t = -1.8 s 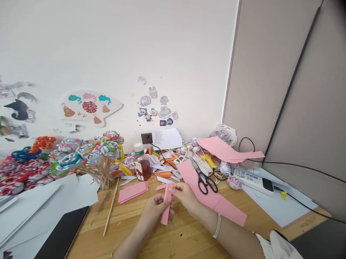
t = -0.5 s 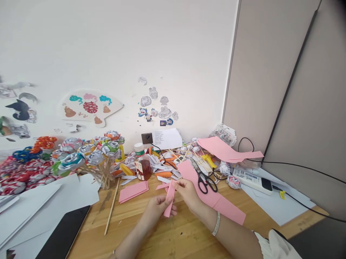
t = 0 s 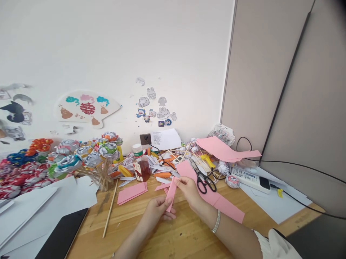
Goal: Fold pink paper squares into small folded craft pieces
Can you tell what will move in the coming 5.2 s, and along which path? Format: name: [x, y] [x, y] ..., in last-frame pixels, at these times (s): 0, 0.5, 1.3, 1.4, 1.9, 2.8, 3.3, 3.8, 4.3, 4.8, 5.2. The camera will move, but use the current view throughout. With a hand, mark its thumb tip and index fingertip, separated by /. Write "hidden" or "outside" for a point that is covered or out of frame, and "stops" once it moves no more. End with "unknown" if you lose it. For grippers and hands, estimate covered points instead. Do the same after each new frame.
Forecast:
small folded pink paper: [171, 194] [171, 194] [167, 208] [167, 209] [168, 211] [168, 214] [169, 209] [169, 203] [171, 195] [173, 195] [172, 191]
left hand: [173, 197]/[173, 205] [173, 196]/[173, 204] [170, 193]/[170, 205] [169, 193]/[169, 205] [167, 194]/[167, 201] [167, 194]/[164, 204] [169, 196]/[168, 208] [175, 201]/[173, 214] [175, 201]/[170, 215] [175, 199]/[171, 215] [173, 197]/[170, 211]
right hand: [176, 179]/[179, 188] [176, 179]/[179, 187] [168, 190]/[170, 198] [168, 190]/[170, 198] [168, 193]/[171, 201] [167, 196]/[171, 202] [169, 191]/[174, 196] [172, 185]/[177, 191] [175, 181]/[180, 187] [177, 178]/[181, 186] [172, 187]/[168, 187]

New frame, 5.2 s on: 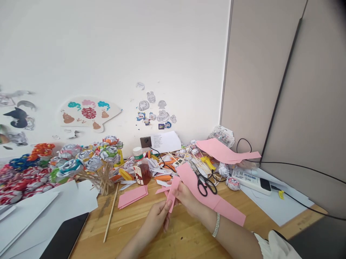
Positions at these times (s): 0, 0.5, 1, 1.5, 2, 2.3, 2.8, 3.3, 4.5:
small folded pink paper: [173, 194] [175, 198] [176, 199] [176, 195] [172, 202] [164, 190] stops
left hand: [173, 200]/[171, 215] [174, 202]/[172, 217] [175, 203]/[171, 219] [170, 198]/[168, 215] [173, 211]/[171, 210] [168, 197]/[169, 198] [168, 196]/[169, 203] [166, 195]/[168, 200] [174, 202]/[172, 204]
right hand: [172, 190]/[168, 190] [171, 188]/[171, 199] [180, 179]/[178, 194] [181, 176]/[177, 188] [175, 182]/[171, 191] [172, 186]/[170, 183] [169, 202]/[164, 201] [170, 201]/[167, 203] [169, 198]/[168, 197]

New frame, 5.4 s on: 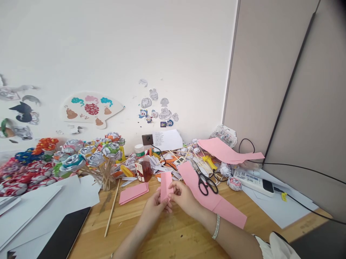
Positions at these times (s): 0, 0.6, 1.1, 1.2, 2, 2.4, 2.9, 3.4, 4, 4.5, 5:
small folded pink paper: [166, 188] [166, 187] [163, 188] [162, 192] [168, 203] [166, 204] [171, 208] [171, 210] [173, 209] stops
left hand: [172, 197]/[170, 197] [170, 194]/[168, 195] [160, 188]/[157, 181] [159, 188]/[155, 180] [169, 198]/[170, 199] [165, 192]/[165, 195] [167, 193]/[166, 198] [165, 191]/[166, 195] [167, 193]/[165, 198] [166, 192]/[165, 198] [168, 194]/[168, 197]
right hand: [171, 195]/[169, 189] [173, 187]/[171, 182] [173, 188]/[172, 192] [173, 190]/[171, 192] [170, 196]/[170, 199] [170, 191]/[168, 195] [171, 193]/[163, 189] [171, 196]/[161, 193] [170, 193]/[164, 191] [171, 194]/[163, 191] [169, 194]/[166, 194]

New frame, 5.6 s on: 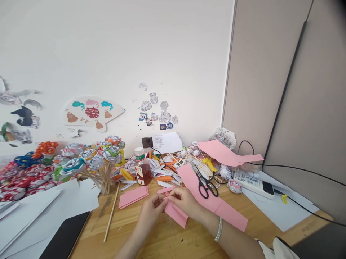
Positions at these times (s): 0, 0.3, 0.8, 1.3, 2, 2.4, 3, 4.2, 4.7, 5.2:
small folded pink paper: [176, 213] [176, 214] [176, 212] [175, 213] [172, 212] [163, 194] stops
left hand: [169, 199]/[167, 204] [171, 200]/[167, 209] [169, 198]/[166, 209] [168, 197]/[166, 208] [169, 197]/[169, 204] [168, 197]/[167, 210] [166, 196]/[165, 207] [173, 205]/[172, 208] stops
right hand: [170, 198]/[169, 201] [170, 198]/[170, 203] [170, 197]/[171, 200] [171, 196]/[171, 201] [172, 194]/[175, 201] [173, 194]/[169, 188] [171, 202]/[167, 203] [170, 201]/[169, 199] [170, 201]/[169, 196] [170, 198]/[168, 188]

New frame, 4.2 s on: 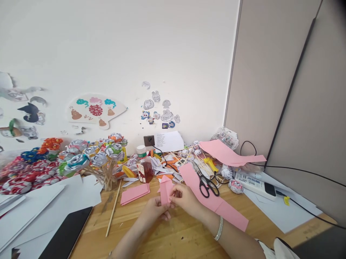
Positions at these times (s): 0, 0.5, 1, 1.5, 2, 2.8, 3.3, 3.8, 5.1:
small folded pink paper: [165, 191] [165, 191] [165, 191] [165, 190] [166, 190] [167, 192] [167, 197] [169, 202] [169, 206]
left hand: [174, 203]/[173, 206] [174, 203]/[173, 206] [174, 203]/[172, 204] [173, 203]/[172, 204] [173, 202]/[173, 202] [165, 193]/[161, 190] [162, 191]/[160, 196] [165, 196]/[166, 199] [166, 192]/[166, 199]
right hand: [171, 199]/[170, 198] [170, 199]/[170, 194] [171, 196]/[169, 186] [169, 196]/[169, 201] [168, 198]/[169, 201] [174, 192]/[175, 199] [172, 195]/[174, 202] [173, 190]/[174, 197] [172, 199]/[163, 189]

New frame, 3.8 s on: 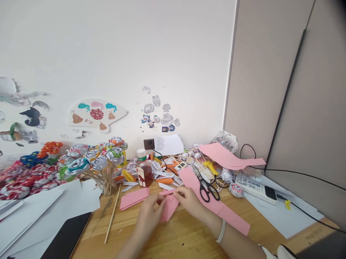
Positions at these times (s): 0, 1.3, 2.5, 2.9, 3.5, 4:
small folded pink paper: [169, 206] [169, 211] [172, 214] [173, 218] [172, 215] [167, 195]
left hand: [165, 200]/[166, 204] [166, 197]/[166, 204] [170, 200]/[169, 205] [170, 202]/[168, 209] [168, 200]/[165, 208] [162, 193]/[161, 198]
right hand: [174, 194]/[175, 202] [173, 203]/[163, 193] [170, 200]/[169, 203] [171, 201]/[172, 205] [171, 200]/[170, 204] [175, 192]/[172, 192]

